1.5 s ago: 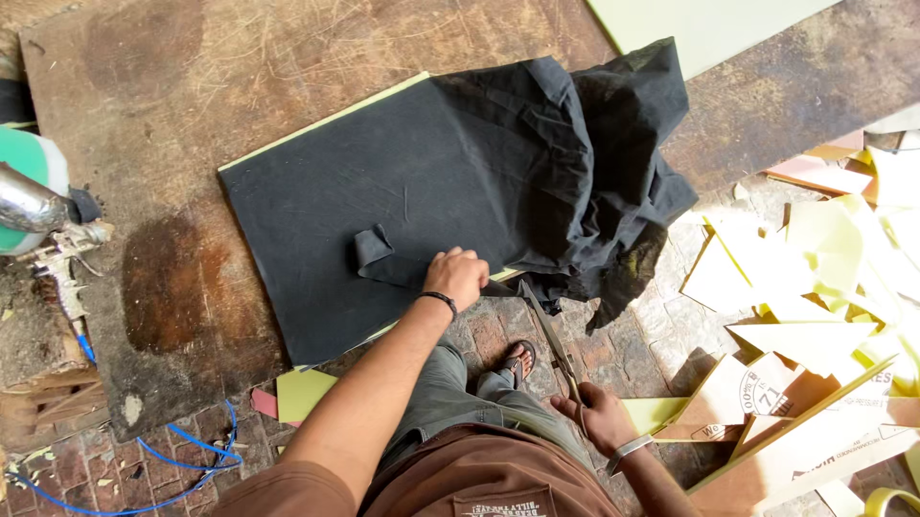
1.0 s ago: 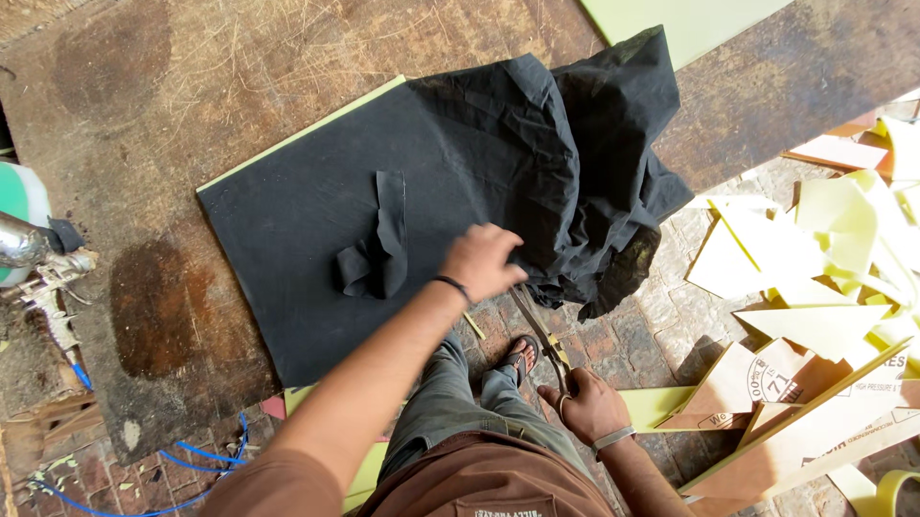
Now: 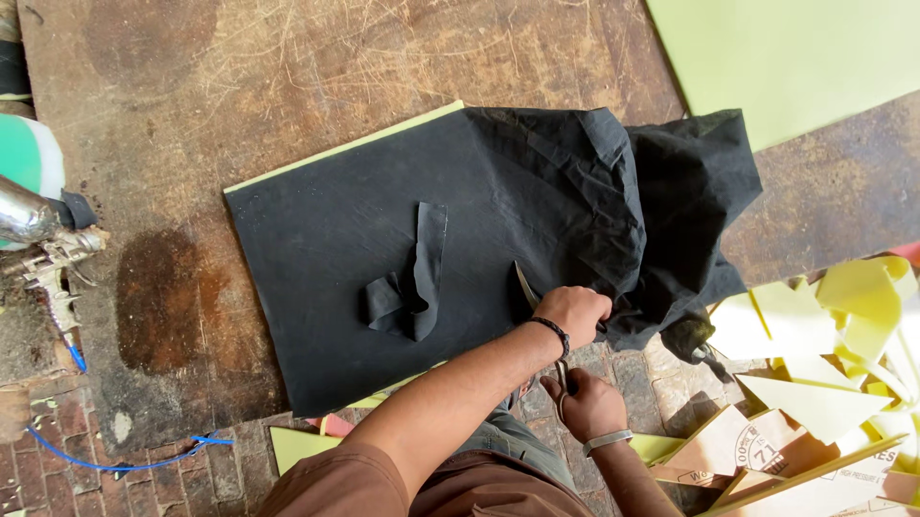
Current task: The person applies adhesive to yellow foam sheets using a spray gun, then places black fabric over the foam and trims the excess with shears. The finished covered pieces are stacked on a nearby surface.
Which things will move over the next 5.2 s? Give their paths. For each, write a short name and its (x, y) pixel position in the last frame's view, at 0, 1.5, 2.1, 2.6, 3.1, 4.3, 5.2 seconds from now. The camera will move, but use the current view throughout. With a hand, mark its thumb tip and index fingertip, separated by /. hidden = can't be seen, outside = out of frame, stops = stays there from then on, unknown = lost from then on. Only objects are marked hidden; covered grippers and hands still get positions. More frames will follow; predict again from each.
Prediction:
large metal shears: (546, 327) (590, 71) (582, 77) stops
large black fabric: (640, 215) (666, 125) (646, 121) stops
black-covered foam square: (374, 258) (374, 258) (383, 212) (370, 228) (345, 234) (313, 395) outside
small black fabric strip: (413, 284) (421, 218) (320, 343) (389, 394) stops
left hand: (589, 319)/(604, 317) (418, 242)/(403, 205) (338, 366)/(324, 368) (481, 338)/(486, 349) (467, 360)/(464, 368) (402, 502)/(383, 494) outside
right hand: (545, 381)/(569, 393) (589, 139)/(613, 128) (500, 242)/(501, 236) (475, 304)/(467, 281) (454, 355)/(436, 315) (414, 334)/(408, 326) outside

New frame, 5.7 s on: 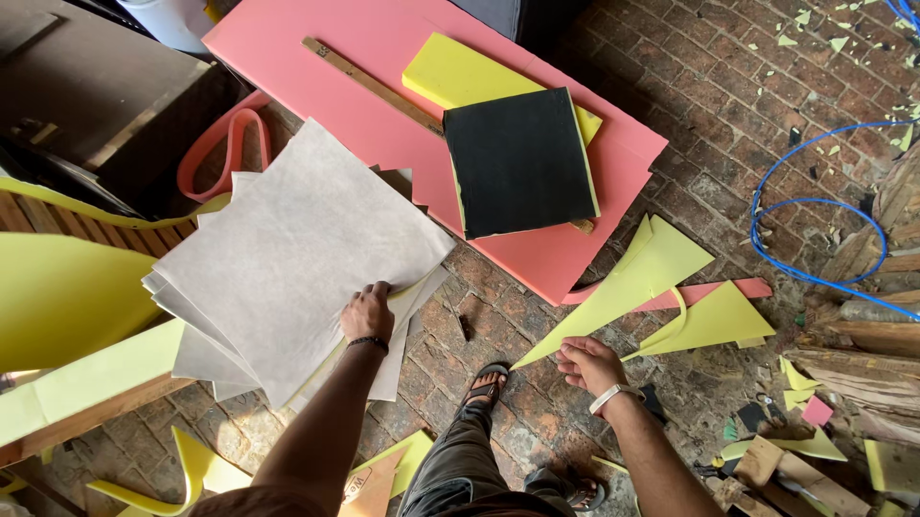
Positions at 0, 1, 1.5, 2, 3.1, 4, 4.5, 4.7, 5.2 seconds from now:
yellow foam sheet with grey backing: (302, 258) outside outside outside stops
blue air hose: (805, 237) (805, 237) (805, 237) (805, 237) (805, 237) (743, 312) (788, 342) (800, 365) (801, 403)
left hand: (373, 306)/(384, 290) (856, 428)/outside outside outside outside (778, 462)/(770, 452) outside/(809, 509) outside outside
right hand: (566, 348)/(563, 345) outside outside outside outside outside outside outside outside

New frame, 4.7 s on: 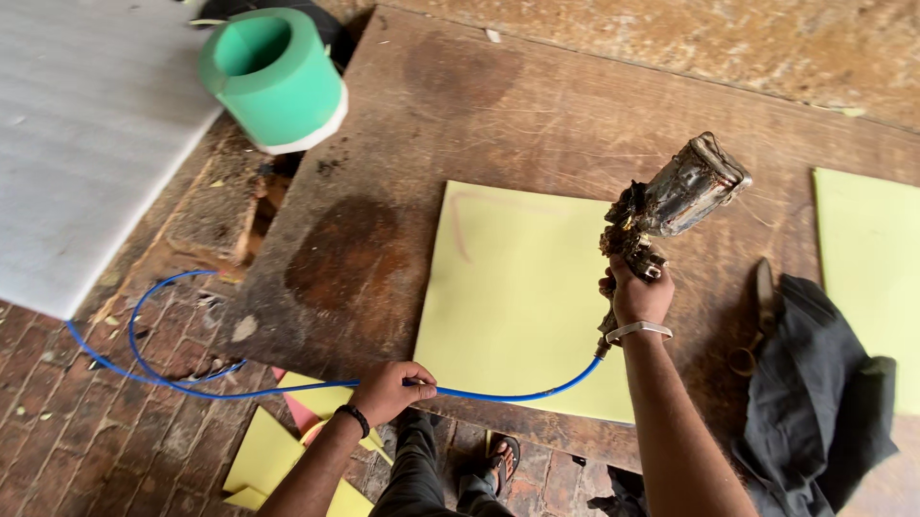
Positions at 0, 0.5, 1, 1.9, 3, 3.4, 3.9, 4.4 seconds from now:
metal spray gun: (661, 213) (749, 290) (690, 411) (602, 302) (658, 350) (709, 361) (707, 314) (455, 175)
blue air hose: (295, 388) (317, 381) (321, 384) (269, 434) (315, 388) (323, 380) (313, 370) (208, 346)
left hand: (434, 392)/(432, 386) (471, 410)/(470, 395) (474, 467)/(479, 446) (407, 471)/(407, 451) (464, 469)/(466, 456) (480, 469)/(481, 451) (443, 431)/(444, 410) (313, 303)/(319, 286)
right hand: (618, 256)/(626, 256) (686, 321)/(697, 315) (640, 450)/(651, 436) (564, 361)/(583, 333) (620, 408)/(632, 390) (659, 416)/(683, 391) (641, 364)/(664, 344) (416, 221)/(444, 203)

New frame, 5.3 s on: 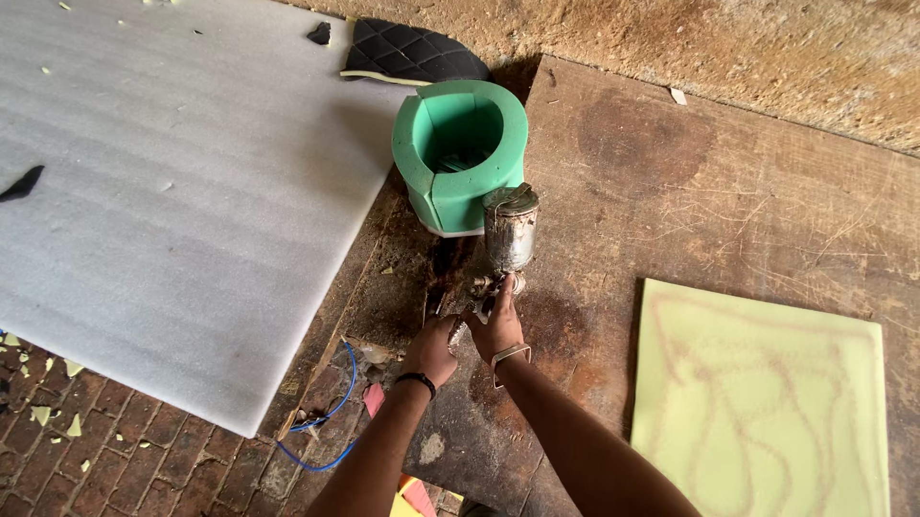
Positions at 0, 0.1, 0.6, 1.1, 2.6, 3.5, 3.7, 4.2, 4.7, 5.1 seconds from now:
metal spray gun: (500, 258) (499, 260) (476, 273) stops
left hand: (441, 354)/(454, 322) (443, 350)/(450, 318) (537, 351)/(541, 325) outside outside outside outside outside outside outside
right hand: (465, 314)/(517, 272) (468, 320)/(512, 281) (698, 458)/(711, 452) outside outside outside outside outside unknown

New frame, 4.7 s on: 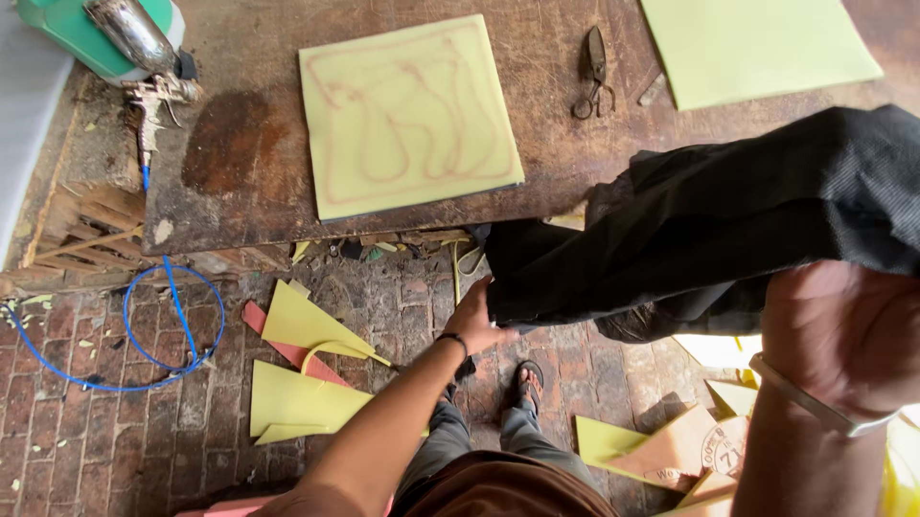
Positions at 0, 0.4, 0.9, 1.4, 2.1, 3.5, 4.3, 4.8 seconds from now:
large black fabric: (719, 223) (731, 279) (608, 324) (724, 368) (660, 359) (640, 334) (571, 306) (578, 271)
left hand: (512, 329)/(491, 274) (479, 273)/(479, 263) (629, 439)/(634, 402) (569, 312)/(553, 259) (549, 290)/(559, 280) (530, 331)/(518, 317) (382, 348)/(365, 327) (257, 316)/(246, 307)
right hand: outside/(872, 212) (896, 281)/(873, 261) (671, 302)/(637, 295) (903, 382)/(872, 355) (810, 446)/(821, 447) (815, 261)/(858, 245) (668, 220)/(663, 209) (663, 215)/(663, 198)

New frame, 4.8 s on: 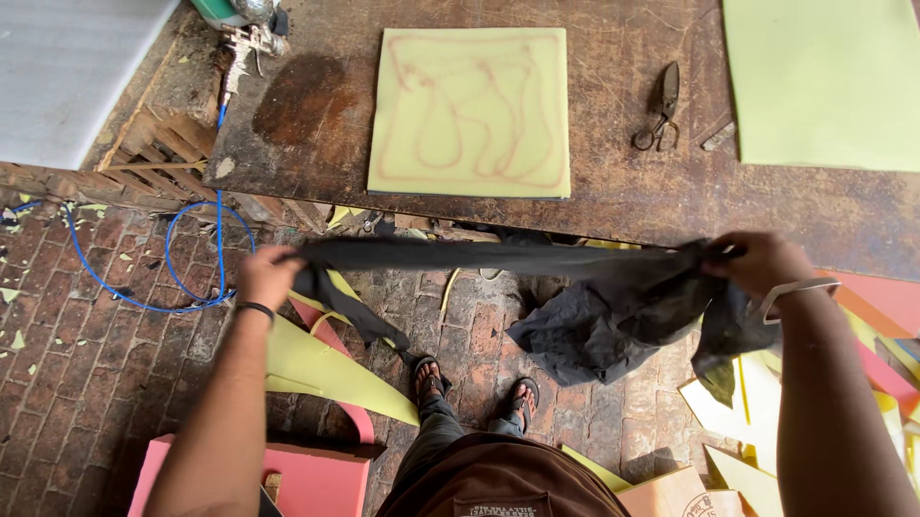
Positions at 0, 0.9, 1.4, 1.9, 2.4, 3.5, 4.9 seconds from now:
large black fabric: (604, 294) (427, 262) (389, 288) (400, 284) (486, 263) (535, 231) (516, 147)
left hand: (301, 261)/(294, 250) (437, 292)/(461, 265) (288, 194)/(320, 194) (211, 226)/(184, 204) (347, 234)/(354, 218) (300, 206)/(301, 191) (342, 96)/(328, 87)
right hand: (704, 261)/(708, 246) (482, 328)/(476, 288) (462, 358)/(475, 292) (481, 246)/(478, 257) (511, 241)/(520, 226) (736, 258)/(744, 241) (608, 78)/(624, 55)

